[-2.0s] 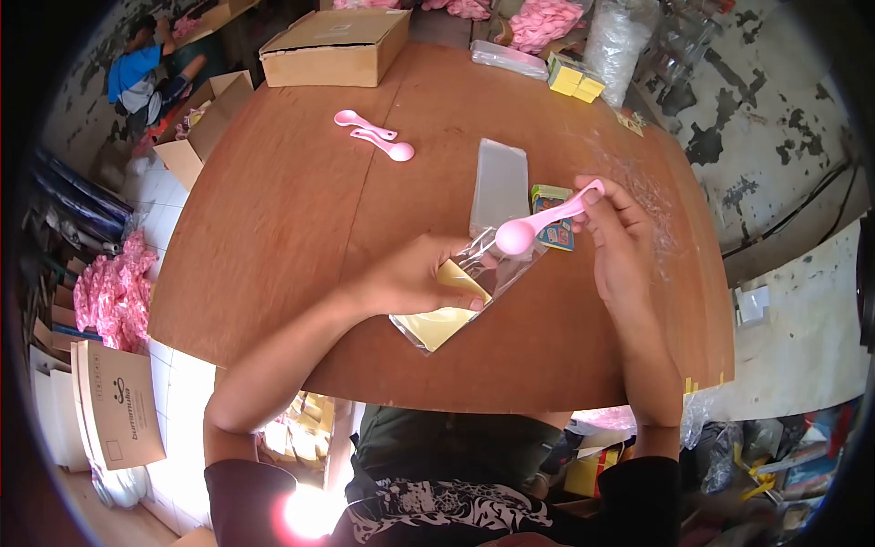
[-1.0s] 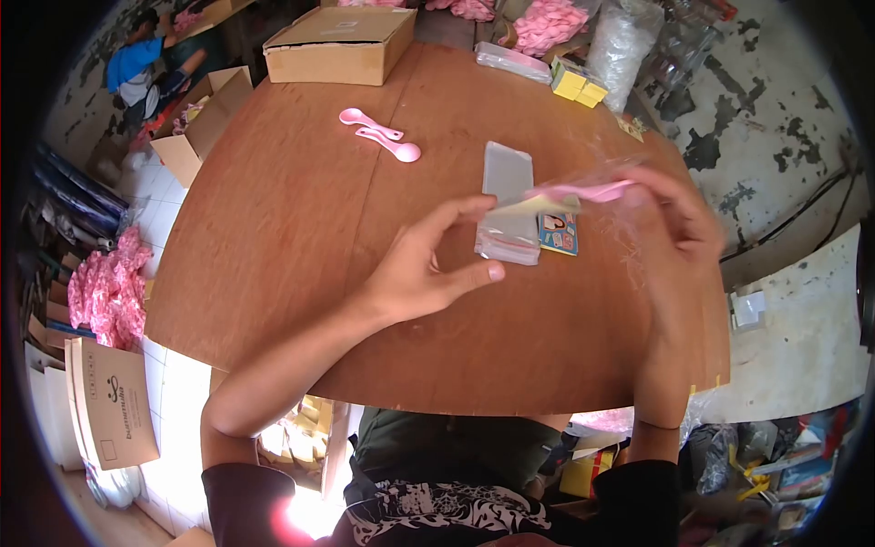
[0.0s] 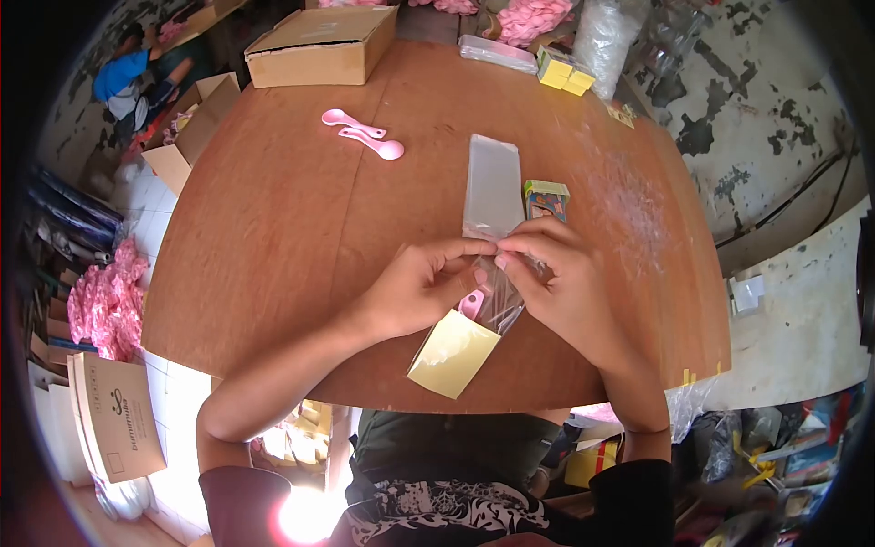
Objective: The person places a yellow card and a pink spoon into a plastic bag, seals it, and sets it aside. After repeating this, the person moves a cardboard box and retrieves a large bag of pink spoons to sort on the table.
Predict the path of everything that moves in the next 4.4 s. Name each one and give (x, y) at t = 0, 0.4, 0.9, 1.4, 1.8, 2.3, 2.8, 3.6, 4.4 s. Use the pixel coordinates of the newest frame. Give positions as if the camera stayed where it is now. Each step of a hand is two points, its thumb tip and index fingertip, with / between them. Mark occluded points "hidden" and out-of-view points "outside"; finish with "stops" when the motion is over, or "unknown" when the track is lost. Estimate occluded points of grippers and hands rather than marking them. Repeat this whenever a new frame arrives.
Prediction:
pink plastic spoon: (470, 305) (481, 322) (479, 314) (472, 282) (468, 269) (479, 263) (481, 266) (471, 384) hidden
clear plastic bag with yellow card: (462, 342) (460, 363) (468, 343) (472, 313) (471, 300) (480, 303) (483, 307) (466, 418) hidden
left hand: (480, 273)/(494, 249) (474, 306)/(492, 285) (471, 295)/(504, 258) (464, 260)/(479, 219) (458, 248)/(466, 208) (473, 245)/(482, 240) (459, 255)/(481, 253) (454, 400)/(463, 378) (491, 432)/(501, 408)
right hand: (510, 250)/(509, 240) (507, 275)/(512, 273) (541, 247)/(548, 247) (642, 197)/(648, 183) (502, 265)/(497, 261) (515, 252)/(512, 247) (523, 262)/(512, 257) (532, 261)/(529, 249) (503, 266)/(512, 229)

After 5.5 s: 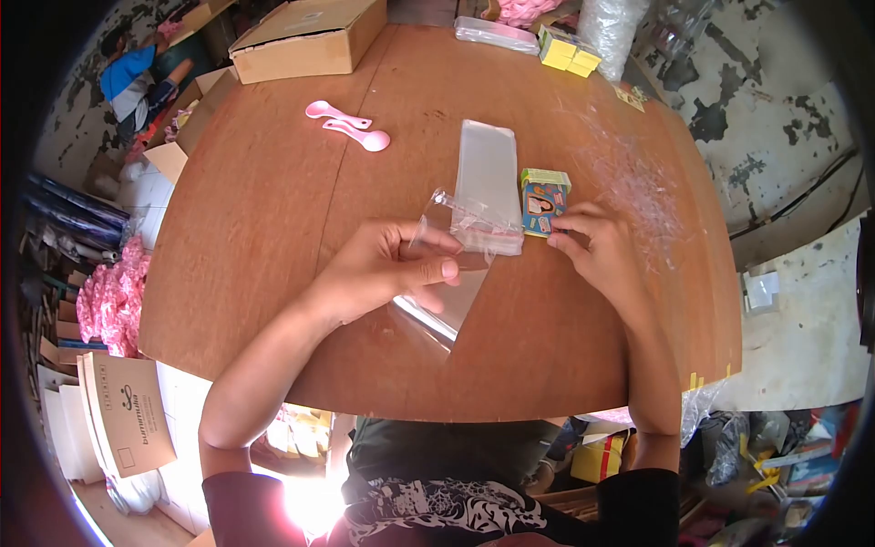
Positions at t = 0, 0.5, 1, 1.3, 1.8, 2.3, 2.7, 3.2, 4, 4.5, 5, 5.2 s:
pink plastic spoon: (358, 135) (358, 135) (358, 135) (358, 135) (358, 135) (358, 135) (358, 135) (358, 135) (354, 167) (533, 171) (463, 241) (447, 271)
clear plastic bag: (444, 278) (441, 322) (437, 326) (441, 327) (457, 306) (479, 300) (461, 327) (446, 349) (417, 323) (423, 298) (432, 316) (421, 320)
yellow card: (544, 206) (537, 225) (514, 243) (517, 245) (504, 273) (484, 296) (437, 339) (397, 373) (388, 358) (404, 329) (421, 337) (405, 343)
left hand: (456, 261)/(458, 253) (462, 276)/(465, 276) (472, 281)/(476, 281) (474, 274)/(477, 279) (502, 287)/(501, 278) (540, 260)/(536, 237) (543, 300)/(551, 258) (445, 387)/(483, 352) (439, 362)/(476, 304) (454, 312)/(464, 256) (440, 236)/(470, 254) (438, 236)/(467, 251)
right hand: (558, 234)/(559, 219) (592, 219)/(583, 215) (566, 228)/(557, 219) (568, 228)/(560, 221) (549, 245)/(543, 238) (550, 264)/(537, 250) (522, 308)/(506, 292) (430, 173)/(428, 161) (357, 164)/(345, 143) (559, 144)/(598, 103) (472, 217)/(487, 186) (461, 236)/(467, 228)

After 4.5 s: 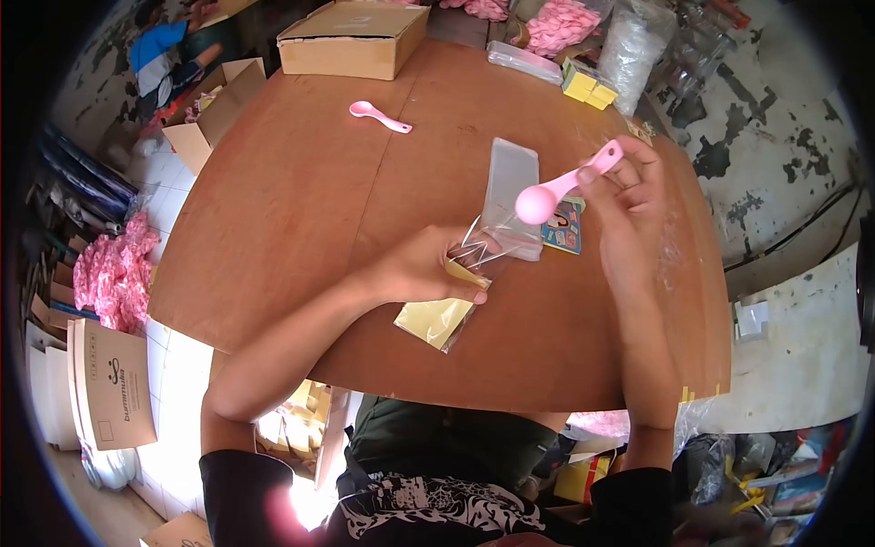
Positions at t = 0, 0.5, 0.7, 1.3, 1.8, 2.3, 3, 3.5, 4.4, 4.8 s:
pink plastic spoon: (563, 185) (496, 239) (480, 264) (486, 278) (492, 290) (501, 297) (506, 315) (508, 257) (554, 240) (534, 285)
clear plastic bag: (458, 284) (468, 299) (458, 302) (451, 323) (451, 327) (458, 334) (462, 344) (486, 296) (538, 238) (517, 292)
yellow card: (437, 312) (455, 318) (441, 322) (434, 339) (432, 341) (437, 352) (440, 363) (475, 324) (523, 252) (506, 317)
left hand: (486, 298)/(496, 252) (484, 229)/(504, 249) (483, 228)/(501, 246) (483, 256)/(489, 245) (476, 278)/(495, 263) (490, 270)/(503, 247) (498, 288)/(516, 263) (478, 231)/(488, 201) (502, 268)/(484, 179) (512, 315)/(520, 245)
right hand: (591, 163)/(621, 134) (511, 217)/(526, 192) (501, 231)/(507, 225) (509, 247)/(511, 239) (524, 250)/(528, 246) (549, 263)/(555, 256) (538, 263)/(542, 262) (654, 193)/(663, 181) (591, 182)/(589, 183) (559, 213)/(548, 228)

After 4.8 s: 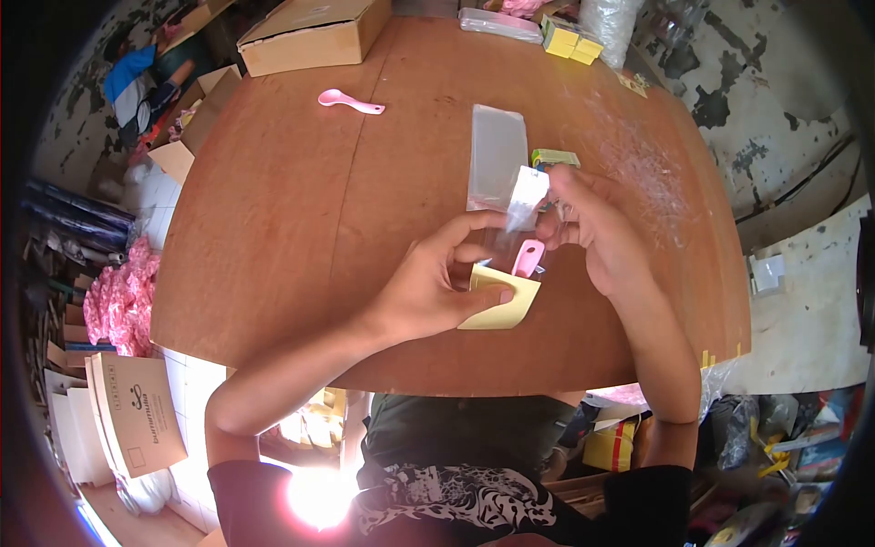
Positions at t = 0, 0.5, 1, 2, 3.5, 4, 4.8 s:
pink plastic spoon: (526, 260) (513, 247) (512, 248) (513, 250) (509, 290) hidden hidden
clear plastic bag: (507, 271) (497, 265) (492, 281) (495, 285) (458, 326) hidden hidden
yellow card: (498, 299) (491, 295) (491, 294) (493, 299) (442, 341) hidden hidden
left hand: (506, 296)/(506, 217) (478, 228)/(484, 216) (471, 229)/(482, 219) (469, 241)/(479, 234) (457, 318)/(468, 302) (322, 383)/(315, 360) (488, 223)/(502, 199)
right hand: (544, 176)/(534, 194) (526, 225)/(516, 219) (532, 234)/(523, 230) (536, 245)/(521, 240) (575, 332)/(589, 301) (522, 205)/(524, 197) (530, 199)/(538, 198)

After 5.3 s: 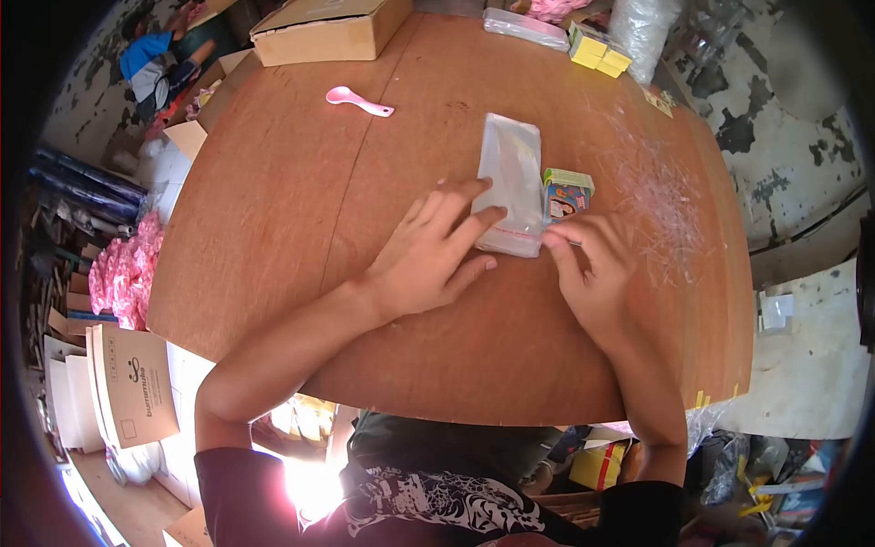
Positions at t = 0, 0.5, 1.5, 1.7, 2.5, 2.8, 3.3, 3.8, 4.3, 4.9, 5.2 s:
pink plastic spoon: (358, 101) (358, 101) (358, 101) (358, 101) (358, 101) (358, 101) (358, 101) (358, 101) (357, 97) (578, 209) (552, 238)
clear plastic bag: (511, 183) (487, 259) (453, 301) (450, 301) (492, 268) (499, 264) (490, 294) (459, 308) (446, 337) (448, 289) (453, 293)
yellow card: hidden (561, 211) (533, 231) (517, 245) (512, 266) (511, 267) (461, 309) (412, 331) (392, 348) (410, 314) (419, 318)
left hand: (487, 260)/(499, 219) (467, 251)/(475, 235) (484, 271)/(483, 269) (485, 267)/(481, 268) (546, 244)/(538, 234) (558, 233)/(557, 215) (578, 260)/(572, 256) (458, 337)/(478, 311) (434, 368)/(467, 347) (457, 304)/(474, 273) (466, 313)/(481, 279)
right hand: (549, 234)/(558, 232) (572, 235)/(577, 219) (582, 217)/(570, 212) (563, 225)/(553, 222) (567, 245)/(561, 233) (567, 252)/(562, 234) (530, 289)/(521, 269) (501, 184)/(495, 178) (384, 103)/(393, 101) (645, 196)/(626, 187) (621, 211)/(603, 206)

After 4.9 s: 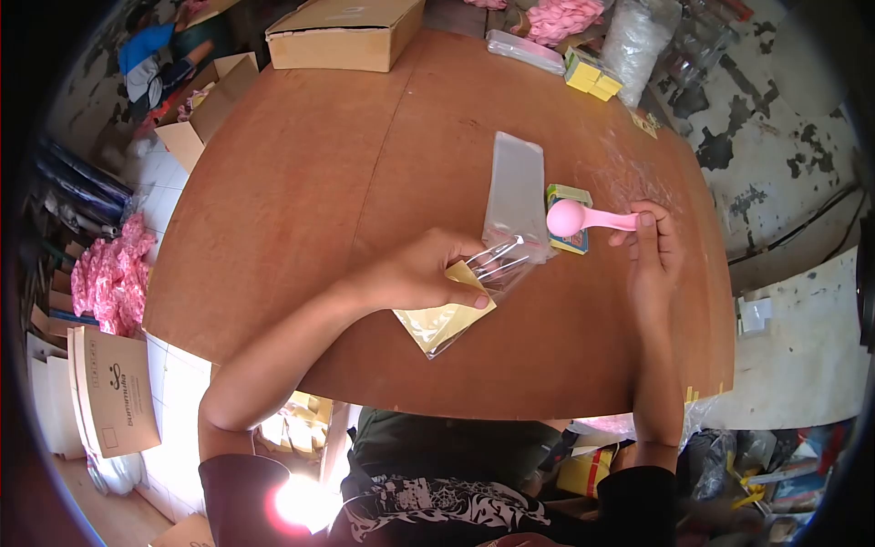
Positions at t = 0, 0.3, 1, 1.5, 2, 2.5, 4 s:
pink plastic spoon: (591, 219) (570, 244) (532, 256) (519, 259) (596, 200) (494, 316) (502, 302)
clear plastic bag: (468, 291) (475, 296) (480, 301) (486, 290) (596, 204) (488, 336) (500, 318)
yellow card: (440, 312) (448, 316) (451, 317) (459, 315) (573, 206) (472, 364) (486, 348)
left hand: (486, 302)/(498, 275) (493, 310)/(504, 280) (504, 308)/(514, 239) (506, 305)/(510, 221) (501, 273)/(498, 198) (506, 273)/(524, 252) (498, 274)/(512, 237)
right hand: (644, 208)/(628, 201) (625, 221)/(609, 217) (578, 212)/(579, 209) (552, 221)/(541, 215) (642, 194)/(640, 180) (534, 266)/(521, 257) (660, 218)/(661, 204)

